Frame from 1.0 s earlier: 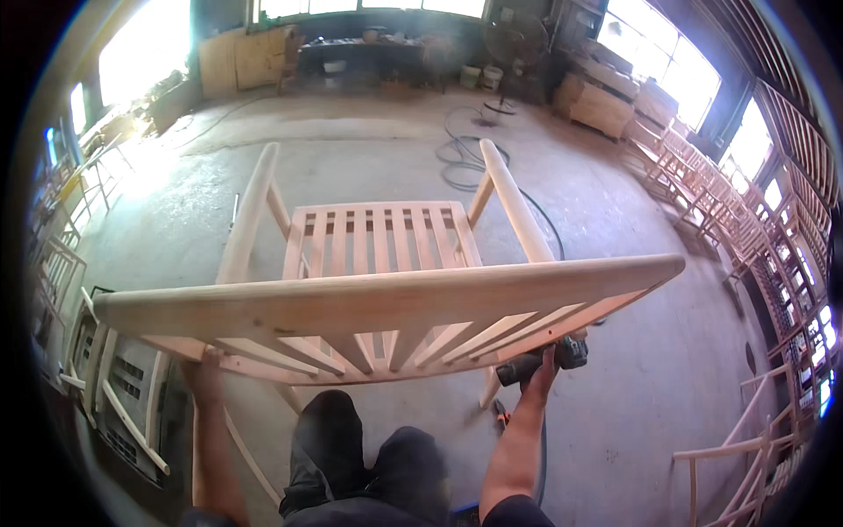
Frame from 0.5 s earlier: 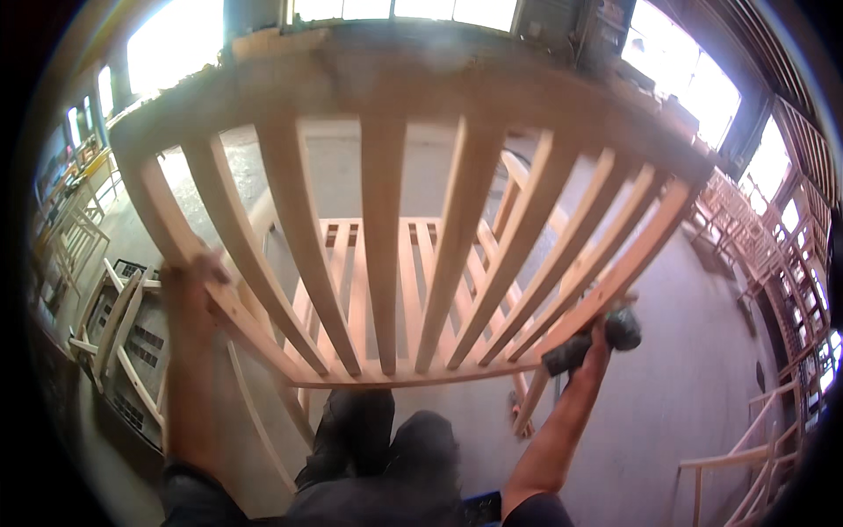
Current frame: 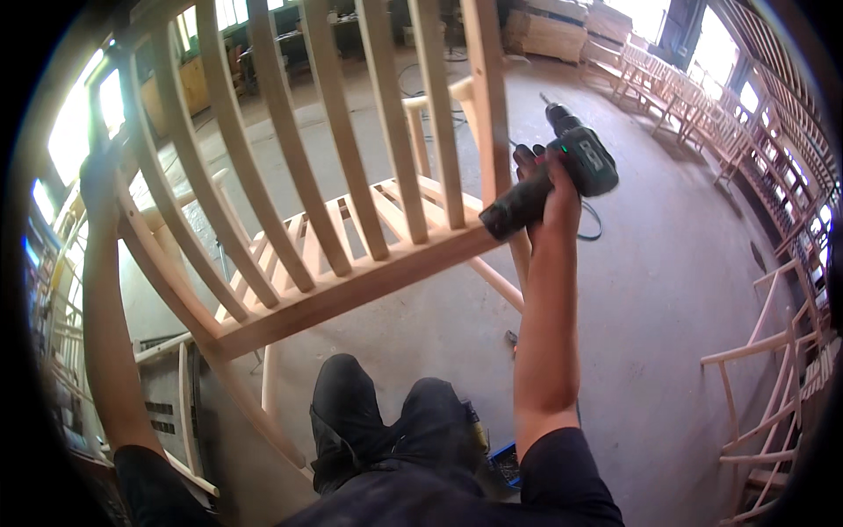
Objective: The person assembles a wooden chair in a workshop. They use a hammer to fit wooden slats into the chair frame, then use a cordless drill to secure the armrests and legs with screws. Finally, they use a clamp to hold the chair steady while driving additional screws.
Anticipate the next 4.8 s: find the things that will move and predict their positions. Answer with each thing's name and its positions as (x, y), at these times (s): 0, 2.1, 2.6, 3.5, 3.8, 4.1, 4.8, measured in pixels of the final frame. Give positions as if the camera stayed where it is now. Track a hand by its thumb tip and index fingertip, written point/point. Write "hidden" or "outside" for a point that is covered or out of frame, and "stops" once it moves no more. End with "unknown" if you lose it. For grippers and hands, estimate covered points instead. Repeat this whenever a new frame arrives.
slatted wooden armchair: (336, 224) (415, 214) (405, 215) (352, 231) (297, 272) (274, 280) (253, 297)
teal and black cordless drill: (560, 178) (489, 294) (488, 297) (478, 317) (367, 396) (304, 400) (266, 389)
left hand: (116, 140)/(116, 140) (389, 259)/(393, 207) (380, 257)/(386, 206) (396, 273)/(389, 205) (212, 288)/(153, 267) (208, 265)/(164, 242) (216, 268)/(174, 228)
right hand: (551, 157)/(551, 153) (466, 291)/(467, 290) (471, 290)/(472, 287) (447, 314)/(444, 303) (341, 399)/(349, 391) (291, 401)/(296, 392) (262, 381)/(263, 372)

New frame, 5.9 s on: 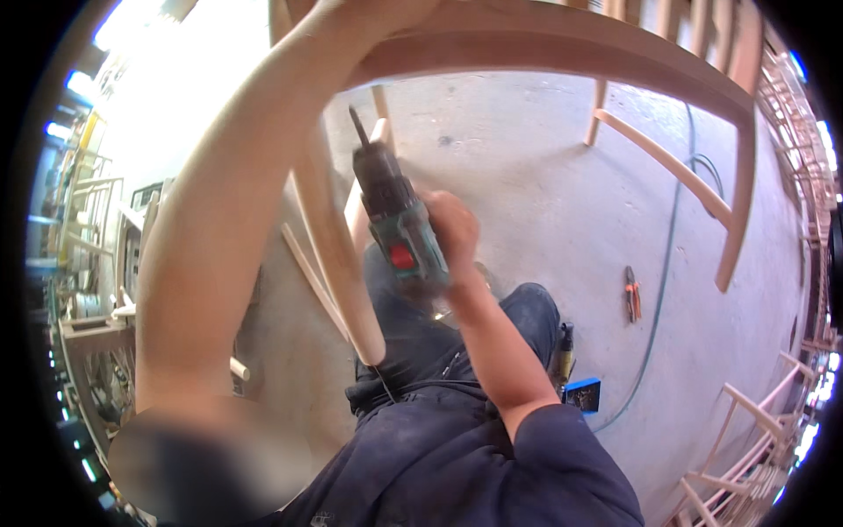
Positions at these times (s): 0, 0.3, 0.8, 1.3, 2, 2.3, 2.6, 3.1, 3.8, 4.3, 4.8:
slatted wooden armchair: (540, 53) (533, 33) (505, 31) (429, 42) (516, 42) outside outside (543, 11) (559, 43) (551, 129) (540, 135)
teal and black cordless drill: (399, 227) (585, 346) (507, 466) (504, 468) hidden hidden hidden hidden hidden hidden hidden
left hand: outside outside outside outside outside outside outside outside (264, 127)/(288, 123) (316, 211)/(331, 203) (320, 229)/(343, 222)
right hand: (405, 222)/(410, 199) (571, 350)/(587, 339) (490, 467)/(494, 468) (480, 468)/(486, 475) (594, 443)/(619, 438) (639, 409)/(665, 398) (681, 359)/(711, 334) (724, 204)/(750, 195) (710, 218)/(725, 213) (652, 285)/(654, 284) (637, 267)/(641, 260)

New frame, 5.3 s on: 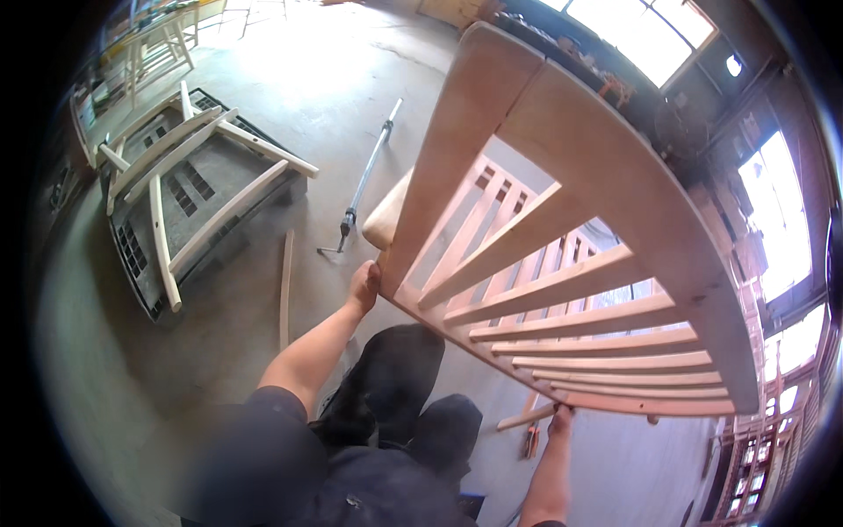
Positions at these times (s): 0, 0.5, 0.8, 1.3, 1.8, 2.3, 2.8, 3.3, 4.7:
slatted wooden armchair: (527, 283) (500, 307) (512, 328) (532, 308) (523, 333) (509, 364) (510, 365) (517, 388) (519, 330)
long metal pipe clamp: (369, 171) (369, 171) (369, 171) (369, 171) (369, 171) (369, 171) (369, 171) (369, 171) (534, 56)
left hand: (376, 269)/(383, 275) (342, 236)/(340, 222) (308, 156)/(336, 148) (394, 241)/(391, 260) (302, 247)/(344, 247) (415, 240)/(394, 262) (398, 270)/(379, 283) (345, 241)/(329, 234) (417, 23)/(411, 22)
right hand: (561, 402)/(570, 394) (494, 490)/(499, 484) (447, 523)/(451, 521) (726, 456)/(758, 433) (646, 396)/(643, 326) (660, 355)/(656, 333) (652, 380)/(640, 343) (676, 396)/(678, 405) (599, 388)/(595, 385)

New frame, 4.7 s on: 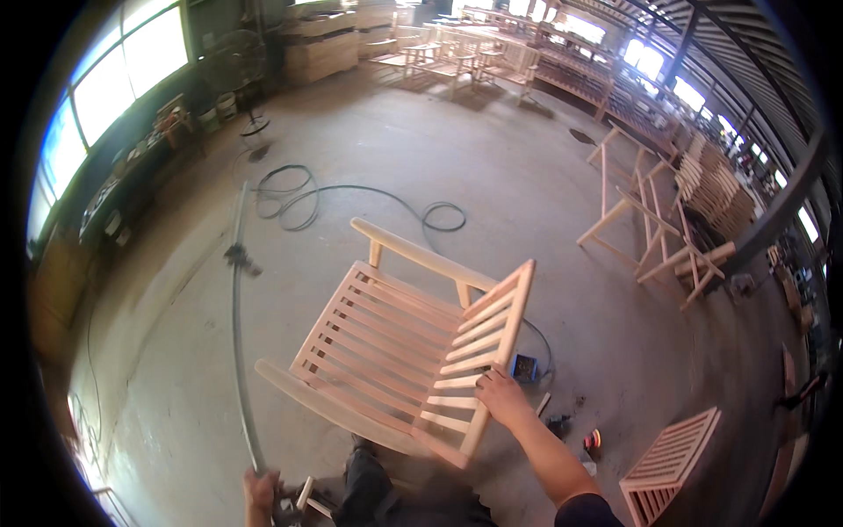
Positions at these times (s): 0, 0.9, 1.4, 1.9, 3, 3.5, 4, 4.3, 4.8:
long metal pipe clamp: (238, 362) (420, 318) (433, 332) (434, 332) (410, 350) (420, 367) (432, 364) (432, 367) (421, 373)
left hand: (273, 472)/(270, 475) (401, 377)/(394, 384) (418, 386)/(411, 392) (418, 380)/(413, 389) (465, 249)/(462, 244) (467, 242)/(467, 242) (454, 317)/(446, 312) (433, 401)/(428, 411) (424, 392)/(427, 401)
right hand: (485, 402)/(482, 399) (356, 406)/(396, 413) (377, 417)/(414, 421) (383, 411)/(400, 416) (357, 473)/(384, 475) (383, 478)/(414, 478) (388, 475)/(419, 475) (389, 463)/(421, 467) (377, 489)/(381, 492)

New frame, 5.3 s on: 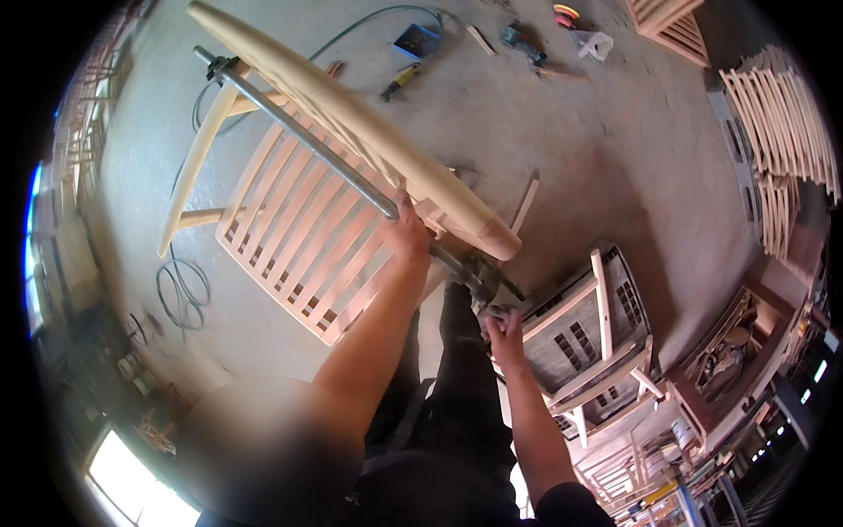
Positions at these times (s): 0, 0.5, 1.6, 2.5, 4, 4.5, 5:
long metal pipe clamp: (353, 178) (357, 165) (360, 182) (363, 175) (392, 122) (381, 161) (353, 164)
left hand: (402, 192)/(415, 211) (428, 213)/(423, 211) (440, 232)/(429, 221) (468, 269)/(447, 230) (452, 286)/(442, 260) (450, 289)/(436, 266) (443, 284)/(429, 262)
right hand: (496, 315)/(511, 305) (507, 325)/(508, 320) (504, 304)/(501, 304) (538, 322)/(541, 319) (533, 306)/(517, 319) (531, 308)/(540, 317) (470, 121)/(422, 106)

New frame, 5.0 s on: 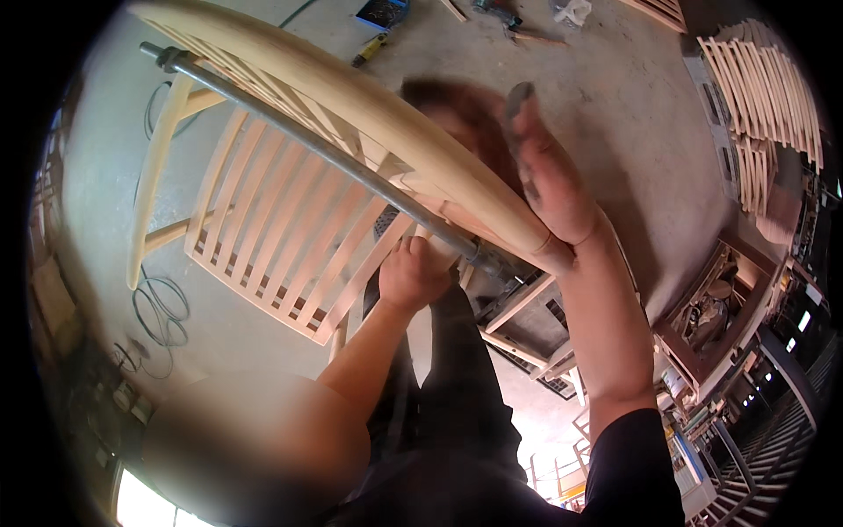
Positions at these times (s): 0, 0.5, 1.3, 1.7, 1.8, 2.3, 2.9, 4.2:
long metal pipe clamp: (342, 161) (342, 161) (451, 249) (465, 256) (473, 259) (468, 252) (321, 164) (288, 157)
left hand: (442, 270)/(424, 249) (442, 272)/(414, 239) (558, 255)/(531, 237) (555, 255)/(528, 238) (557, 257)/(529, 236) (557, 258)/(519, 233) (552, 295)/(536, 274) (559, 296)/(541, 278)
right hand: (529, 110)/(444, 83) (558, 180)/(541, 164) (504, 280)/(490, 290) (532, 280)/(526, 281) (529, 291)/(524, 288) (535, 250)/(521, 260) (502, 283)/(519, 265) (509, 273)/(499, 283)

